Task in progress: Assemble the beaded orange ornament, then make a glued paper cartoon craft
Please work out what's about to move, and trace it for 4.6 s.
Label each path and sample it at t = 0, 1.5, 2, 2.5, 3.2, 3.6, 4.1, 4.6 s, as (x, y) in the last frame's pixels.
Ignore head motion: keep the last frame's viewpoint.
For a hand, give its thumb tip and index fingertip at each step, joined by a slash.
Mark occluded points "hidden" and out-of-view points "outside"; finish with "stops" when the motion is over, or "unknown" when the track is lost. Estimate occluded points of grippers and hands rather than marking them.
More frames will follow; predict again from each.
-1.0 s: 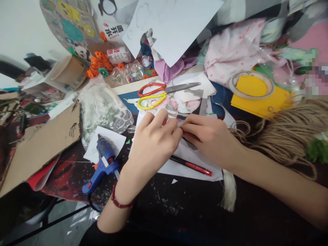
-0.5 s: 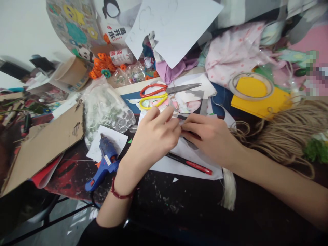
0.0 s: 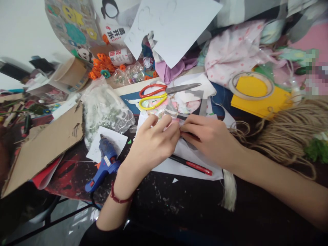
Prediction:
white tassel ornament with ribbon and metal pin: (229, 188) (226, 190) (224, 187) (219, 185) stops
left hand: (178, 131)/(174, 133) (171, 137)/(175, 133) (174, 135)/(175, 134) (174, 137)/(173, 138) (173, 139)/(175, 137) (173, 139)/(178, 139) (175, 141)/(179, 138) (177, 143)/(180, 140)

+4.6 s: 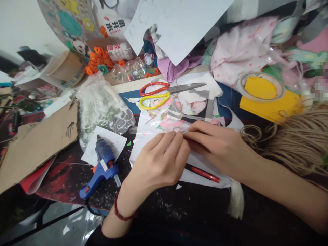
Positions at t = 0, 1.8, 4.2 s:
left hand: (183, 148)/(185, 144) (177, 145)/(183, 141) (181, 146)/(185, 141)

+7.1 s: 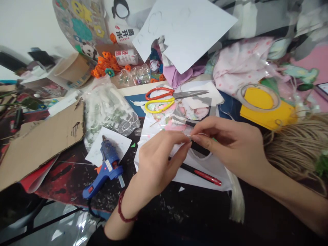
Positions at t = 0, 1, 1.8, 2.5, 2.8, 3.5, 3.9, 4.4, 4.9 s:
white tassel ornament with ribbon and metal pin: (236, 193) (227, 173) (227, 173) (228, 170) (228, 170) (230, 169) (231, 170) (235, 173) (233, 177)
left hand: (188, 146)/(189, 143) (174, 144)/(176, 147) (178, 144)/(184, 143) stops
right hand: (191, 137)/(192, 137) (190, 137)/(186, 138) (191, 133)/(187, 136) (192, 133)/(188, 136) (194, 133)/(190, 135) (197, 131)/(192, 132) (195, 132)/(191, 133) (192, 132)/(187, 135) (191, 133)/(184, 139)

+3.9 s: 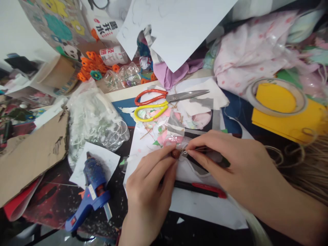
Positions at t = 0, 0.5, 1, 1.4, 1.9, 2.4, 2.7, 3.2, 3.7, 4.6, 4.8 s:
white tassel ornament with ribbon and metal pin: (247, 216) (253, 223) (251, 229) (251, 228) (253, 229) (254, 230) (254, 230) (256, 230) stops
left hand: (173, 165)/(181, 164) (174, 166)/(181, 166) (174, 166)/(180, 166) (175, 166)/(183, 165) (175, 166)/(181, 164) (176, 165)/(182, 164) (175, 165)/(182, 163) (176, 165)/(181, 162) (177, 162)/(182, 160) (179, 158)/(184, 159) (180, 158)/(185, 159)
right hand: (194, 150)/(188, 152) (189, 150)/(183, 154) (188, 151)/(180, 159) (188, 151)/(181, 159) (188, 151)/(181, 157) (187, 151)/(181, 156) (188, 151)/(182, 157) (186, 151)/(182, 155) (186, 150)/(182, 155) (186, 152)/(182, 152) (186, 152)/(182, 152)

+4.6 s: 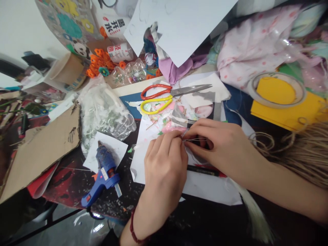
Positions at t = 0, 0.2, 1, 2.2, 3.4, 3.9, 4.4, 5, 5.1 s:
white tassel ornament with ribbon and metal pin: (248, 201) (249, 201) (253, 203) (248, 197) (243, 192) (243, 195) (238, 194) (239, 197) (239, 197)
left hand: (182, 144)/(186, 145) (183, 144)/(187, 145) (179, 144)/(186, 145) (180, 147)/(187, 147) (181, 154)/(192, 148) (180, 152)/(191, 148) (178, 157)/(188, 157) (177, 160)/(187, 160) (177, 160)/(187, 160)
right hand: (189, 140)/(185, 140) (189, 140)/(185, 140) (189, 139)/(185, 141) (190, 141)/(186, 141) (185, 142)/(187, 146) (187, 144)/(186, 146) (189, 149)/(186, 150) (188, 148)/(183, 149) (188, 148)/(183, 148)

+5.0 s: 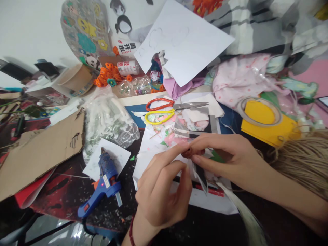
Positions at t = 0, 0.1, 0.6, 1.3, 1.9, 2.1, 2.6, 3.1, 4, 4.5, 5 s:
white tassel ornament with ribbon and metal pin: (235, 199) (235, 199) (236, 199) (235, 199) (232, 198) (233, 204) (235, 207) (233, 207) (233, 205) stops
round brown bead: (187, 153) (187, 153) (187, 153) (187, 153) (188, 155) hidden hidden hidden (189, 151) (190, 150) (193, 155)
left hand: (182, 168)/(191, 167) (182, 168)/(191, 167) (183, 167)/(192, 167) (182, 166)/(193, 166) (184, 164)/(193, 160) (184, 167)/(194, 161) (187, 172)/(200, 158) (185, 170)/(199, 155) (183, 161)/(193, 160) (187, 161)/(192, 162) (192, 171)/(199, 163)
right hand: (191, 157)/(187, 158) (191, 157)/(187, 157) (193, 157)/(188, 157) (192, 156)/(190, 159) (192, 156)/(187, 156) (192, 154)/(191, 157) (193, 154)/(193, 160) (195, 156)/(187, 159) (195, 157)/(193, 159) (198, 160)/(195, 163) (198, 159)/(197, 166)

